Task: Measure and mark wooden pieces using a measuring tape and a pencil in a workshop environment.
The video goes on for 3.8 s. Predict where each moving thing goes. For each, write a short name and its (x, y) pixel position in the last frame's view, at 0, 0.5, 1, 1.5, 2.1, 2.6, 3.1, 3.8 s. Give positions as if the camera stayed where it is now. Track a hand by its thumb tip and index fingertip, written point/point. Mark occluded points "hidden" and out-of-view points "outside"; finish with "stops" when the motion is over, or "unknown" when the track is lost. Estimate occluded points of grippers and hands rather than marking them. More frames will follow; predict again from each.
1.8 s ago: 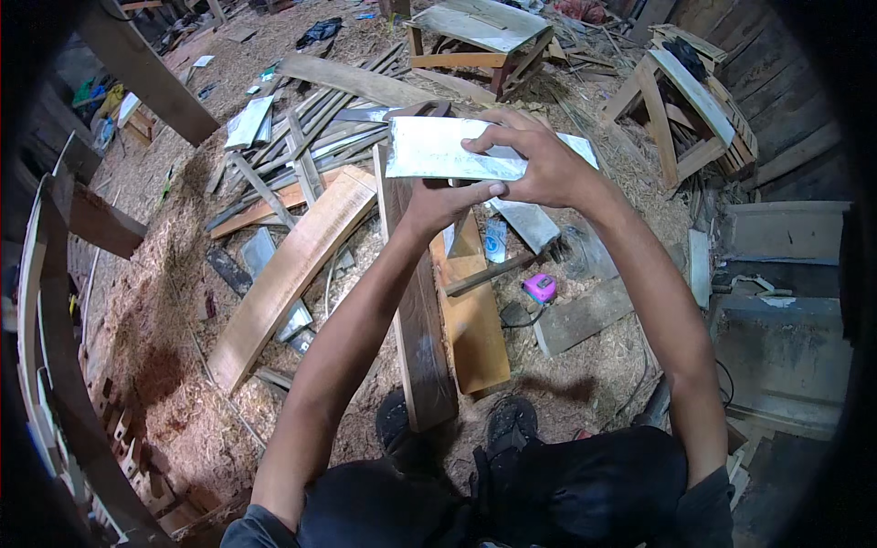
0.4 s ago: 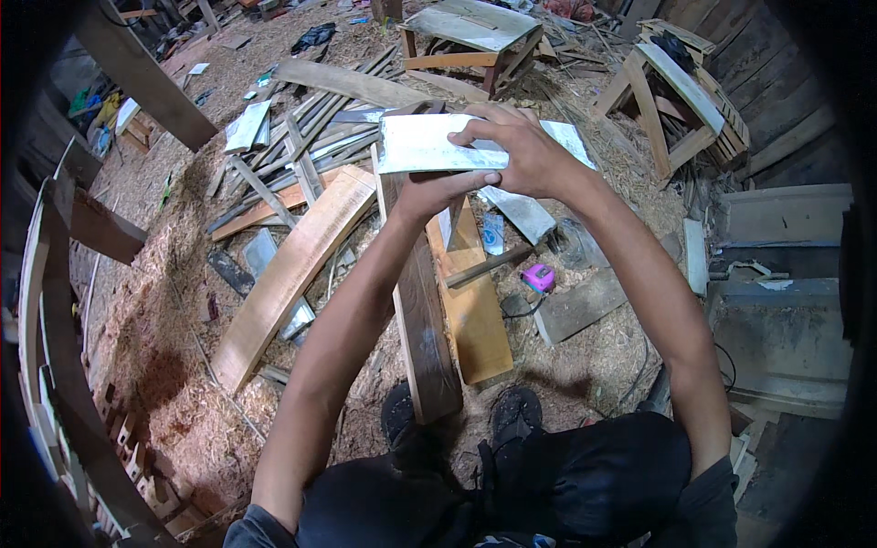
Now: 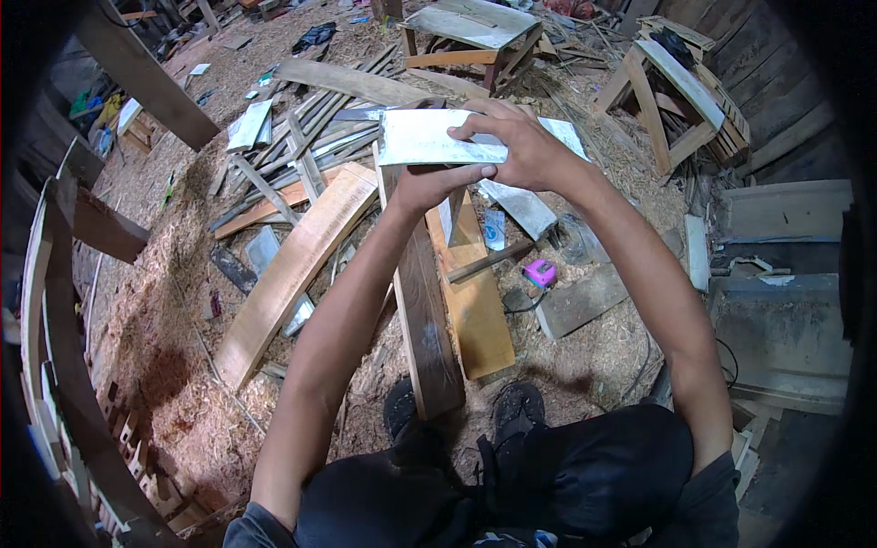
white painted board: (473, 137) (470, 137) (468, 137) (468, 138) (507, 143) (513, 156) (510, 153) (502, 153)
white painted board: (452, 215) (451, 214) (450, 214) (449, 211) (448, 271) (435, 292) (442, 288) (434, 286)
left hand: (490, 174)/(480, 132) (480, 167)/(473, 136) (480, 173)/(470, 138) (477, 189)/(453, 134) (523, 162)/(492, 161) (520, 200)/(501, 202) (524, 201)/(502, 190) (524, 195)/(495, 192)
right hand: (480, 168)/(456, 132) (477, 171)/(449, 134) (470, 170)/(449, 130) (482, 170)/(449, 132) (512, 163)/(499, 125) (531, 178)/(500, 137) (527, 189)/(506, 138) (513, 192)/(506, 149)

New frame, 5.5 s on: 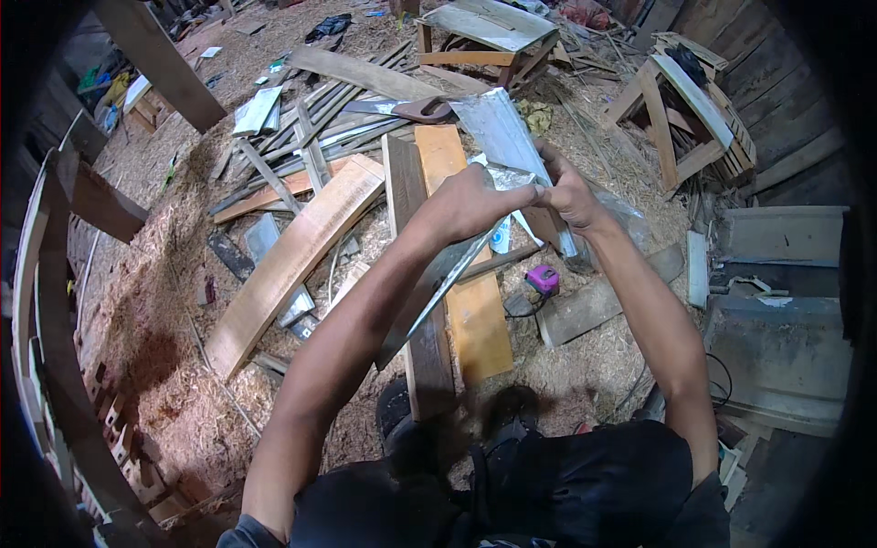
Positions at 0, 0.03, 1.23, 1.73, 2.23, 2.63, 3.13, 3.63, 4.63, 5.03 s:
white painted board: (515, 156) (517, 156) (507, 144) (503, 146) (499, 152) (499, 153) (488, 147) (482, 151) (319, 204) (381, 213)
white painted board: (438, 281) (440, 281) (461, 225) (467, 218) (470, 217) (476, 206) (476, 206) (476, 206) (429, 229) (493, 202)
left hand: (538, 197)/(502, 189) (538, 198)/(501, 188) (505, 195)/(511, 145) (515, 189)/(508, 148) (499, 180)/(488, 143) (476, 218)/(442, 197) (473, 188)/(472, 107) (451, 187)/(461, 117) (361, 219)/(358, 224) (423, 246)/(419, 235)
right hand: (522, 192)/(517, 150) (523, 192)/(518, 150) (513, 185)/(496, 137) (513, 175)/(492, 139) (511, 179)/(483, 143) (499, 177)/(467, 142) (498, 174)/(471, 134) (495, 174)/(468, 131) (454, 207)/(420, 217) (510, 174)/(486, 185)

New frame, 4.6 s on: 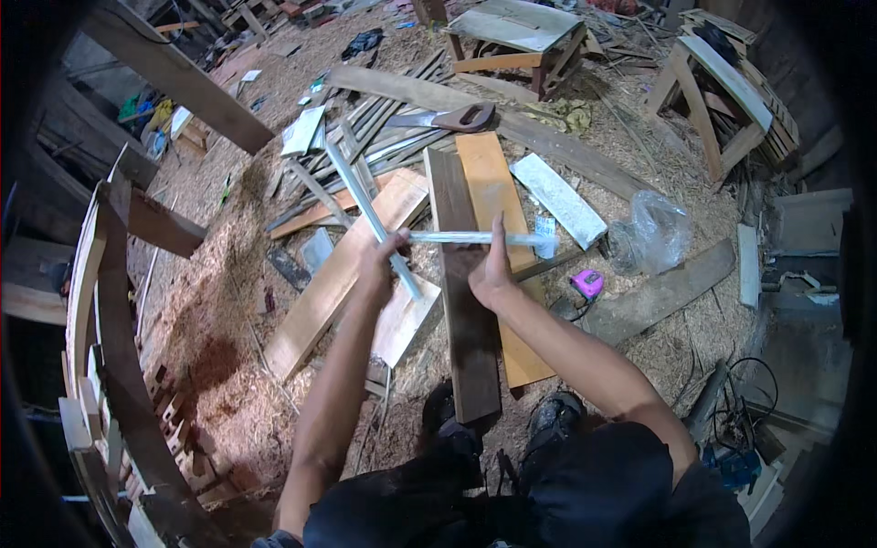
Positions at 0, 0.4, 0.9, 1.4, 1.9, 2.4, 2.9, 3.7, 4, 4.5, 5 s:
white painted board: (373, 219) (428, 227) (453, 202) (448, 193) (437, 185) (442, 187) (440, 189) (486, 223) (469, 211) (522, 232) (517, 222)
white painted board: (480, 238) (537, 211) (588, 200) (589, 196) (590, 182) (590, 187) (590, 189) (544, 208) (513, 209) (517, 183) (517, 183)
clear plastic bag of nails: (652, 233) (652, 233) (652, 233) (652, 233) (652, 233) (652, 233) (652, 233) (652, 233) (652, 233) (671, 236) (644, 254)
left hand: (412, 233)/(411, 236) (469, 257)/(468, 246) (527, 259)/(497, 221) (525, 247)/(490, 210) (516, 235)/(482, 197) (517, 238)/(482, 199) (516, 238)/(484, 200) (496, 228)/(501, 244) (491, 217)/(494, 226) (584, 228)/(582, 199) (617, 255)/(615, 230)
right hand: (501, 217)/(472, 227) (550, 183)/(531, 194) (567, 197)/(559, 189) (561, 195)/(555, 183) (557, 187)/(555, 167) (559, 191)/(556, 170) (562, 189)/(560, 171) (526, 214)/(536, 214) (525, 228)/(524, 222) (661, 242)/(663, 236) (621, 266)/(635, 250)

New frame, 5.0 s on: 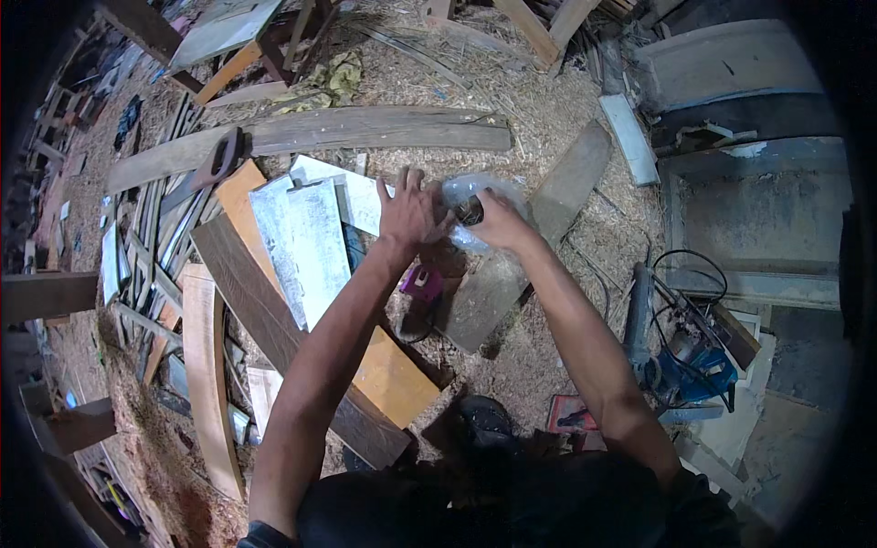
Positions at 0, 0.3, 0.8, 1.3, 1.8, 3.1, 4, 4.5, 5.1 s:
white painted board: (315, 249) (315, 249) (315, 249) (321, 240) (290, 272) (280, 316) (305, 280) (306, 279) (299, 283)
white painted board: (274, 226) (274, 226) (274, 226) (274, 226) (316, 278) (294, 253) (339, 220) (353, 219) (352, 222)
clear plastic bag of nails: (477, 210) (465, 203) (481, 203) (486, 194) stops
left hand: (449, 214)/(434, 185) (433, 194)/(420, 174) (452, 207)/(441, 184) (372, 255)/(311, 216) (305, 296)/(290, 287) (266, 324)/(279, 313) (305, 280)/(307, 274) (328, 296)/(300, 280) (316, 294)/(315, 280)
right hand: (461, 223)/(473, 192) (466, 218)/(460, 180) (480, 198)/(482, 191) (462, 211)/(455, 203) (331, 283)/(348, 268) (325, 301)/(360, 256) (330, 267)/(342, 268) stops

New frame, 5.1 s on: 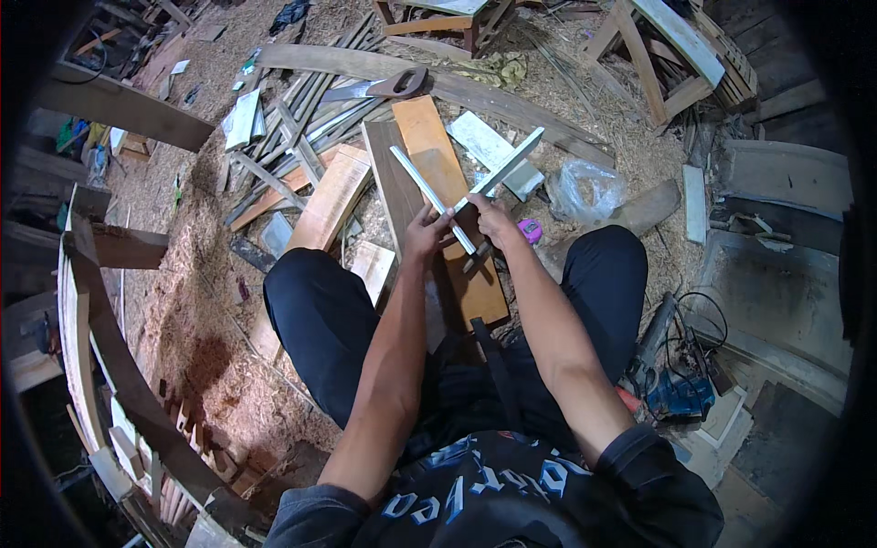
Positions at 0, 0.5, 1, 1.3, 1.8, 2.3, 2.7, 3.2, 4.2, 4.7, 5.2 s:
white painted board: (432, 199) (433, 203) (440, 196) (433, 190) (401, 153) (405, 118) (440, 129) (459, 134) (469, 133) (445, 151) (476, 136)
white painted board: (499, 171) (502, 175) (488, 168) (503, 162) (495, 157) (406, 203) (437, 209) (437, 209) (448, 205) (438, 205) (446, 211)
left hand: (449, 209)/(445, 202) (445, 213)/(448, 214) (445, 210)/(454, 216) (439, 196)/(448, 203) (428, 167)/(423, 177) (413, 170)/(383, 174) (433, 183)/(396, 155) (450, 193)/(420, 134) (451, 190)/(421, 124) (392, 193)/(386, 179) (472, 189)/(460, 152)
right hand: (467, 194)/(470, 204) (469, 197)/(474, 212) (470, 191)/(476, 209) (469, 182)/(469, 198) (456, 160)/(436, 173) (423, 176)/(405, 192) (441, 204)/(446, 219) (429, 202)/(442, 205) (460, 174)/(450, 171) (433, 155)/(436, 158) (465, 139)/(461, 140)

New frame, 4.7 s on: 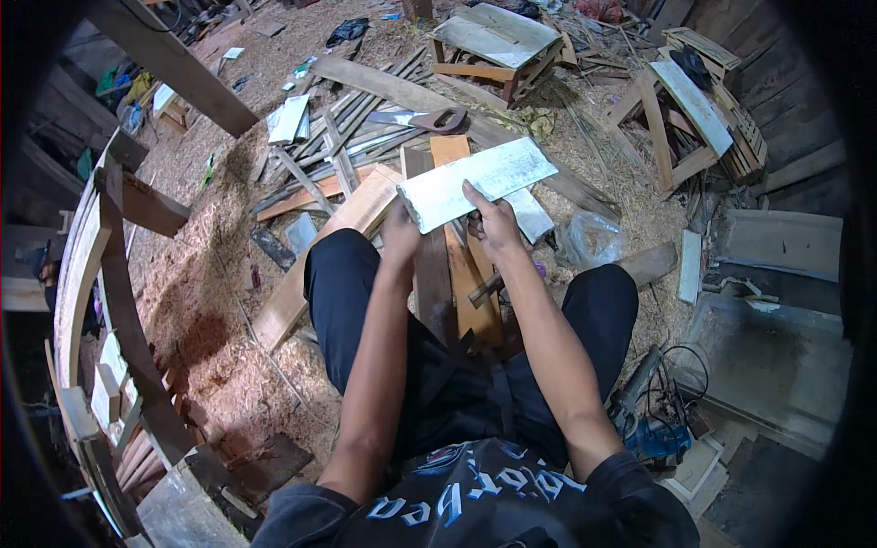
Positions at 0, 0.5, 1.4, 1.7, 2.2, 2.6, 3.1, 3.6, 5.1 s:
white painted board: (474, 184) (501, 175) (502, 177) (481, 218) (460, 210) (482, 204) (480, 165) (459, 159) (479, 165)
white painted board: (456, 233) (463, 238) (448, 270) (454, 291) (450, 296) (458, 285) (436, 272) (424, 279) (451, 245)
left hand: (420, 214)/(414, 200) (491, 222)/(485, 187) (494, 208)/(481, 185) (477, 229)/(459, 221) (466, 240)/(435, 243) (481, 234)/(468, 236) (489, 197)/(465, 189) (487, 190)/(457, 179) (493, 191)/(486, 173)
right hand: (464, 185)/(465, 189) (492, 176)/(488, 177) (495, 173)/(488, 178) (487, 205)/(473, 220) (464, 217)/(472, 201) (486, 205)/(492, 202) (490, 179)/(490, 180) (497, 189)/(491, 169) (511, 183)/(492, 164)

